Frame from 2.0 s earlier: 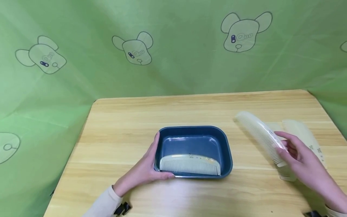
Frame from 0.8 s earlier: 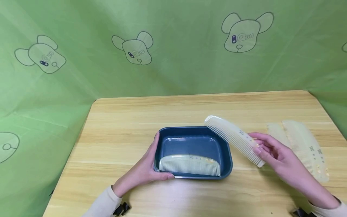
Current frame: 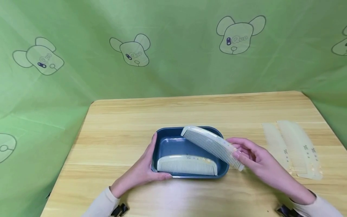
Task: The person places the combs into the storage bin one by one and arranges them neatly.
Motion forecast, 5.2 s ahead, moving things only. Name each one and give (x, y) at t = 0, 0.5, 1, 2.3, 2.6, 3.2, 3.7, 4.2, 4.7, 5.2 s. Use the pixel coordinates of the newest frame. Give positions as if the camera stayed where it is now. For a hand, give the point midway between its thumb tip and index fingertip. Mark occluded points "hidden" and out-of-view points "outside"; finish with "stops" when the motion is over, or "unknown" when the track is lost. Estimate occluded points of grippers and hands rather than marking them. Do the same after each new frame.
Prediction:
translucent cream comb: (213, 145) (203, 148) (194, 151) (189, 165) stops
right hand: (237, 146) (226, 148) (217, 152) (207, 158) (207, 158) (207, 159) (207, 159) (208, 158) (218, 155) (233, 148)

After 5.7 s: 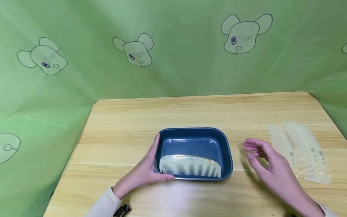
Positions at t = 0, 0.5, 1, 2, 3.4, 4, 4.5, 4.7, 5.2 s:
translucent cream comb: (285, 151) (285, 151) (285, 151) (283, 152) (269, 145) (258, 139) (244, 139) (239, 141) (229, 140)
right hand: (252, 147) (264, 150) (277, 154) (287, 156) (285, 149) (277, 144) (266, 145) (262, 146) (253, 145)

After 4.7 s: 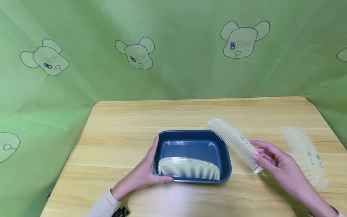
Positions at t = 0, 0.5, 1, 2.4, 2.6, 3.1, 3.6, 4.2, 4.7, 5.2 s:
translucent cream comb: (237, 143) (227, 142) (214, 146) (191, 165) (190, 165) (190, 168) stops
right hand: (259, 149) (251, 148) (240, 149) (218, 159) (216, 160) (214, 162) (213, 164) (212, 164) (214, 158) (225, 155)

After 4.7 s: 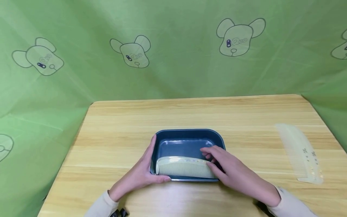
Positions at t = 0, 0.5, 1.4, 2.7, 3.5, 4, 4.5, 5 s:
translucent cream comb: (298, 152) (298, 152) (298, 152) (298, 152) (295, 149) (294, 149) (290, 147) (276, 142)
right hand: (212, 156) (222, 153) (257, 151) (289, 150) (301, 150) (304, 149) (302, 145) (290, 143)

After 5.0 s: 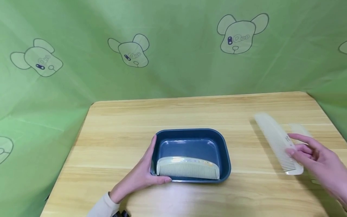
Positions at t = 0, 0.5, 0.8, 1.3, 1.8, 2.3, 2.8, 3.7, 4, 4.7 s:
translucent cream comb: (279, 143) (268, 143) (264, 142) (253, 141) (242, 145) (230, 150) (215, 160) (205, 161) (202, 161) (193, 166)
right hand: (294, 143) (285, 143) (283, 142) (275, 142) (265, 146) (254, 150) (242, 156) (230, 156) (226, 156) (219, 160)

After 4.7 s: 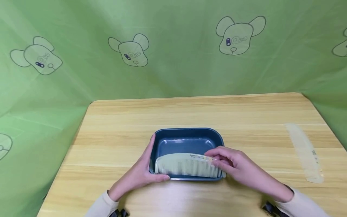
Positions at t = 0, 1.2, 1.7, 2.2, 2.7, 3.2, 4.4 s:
right hand: (216, 158) (210, 160) (208, 160) (211, 156) (225, 152) (245, 149) (288, 147)

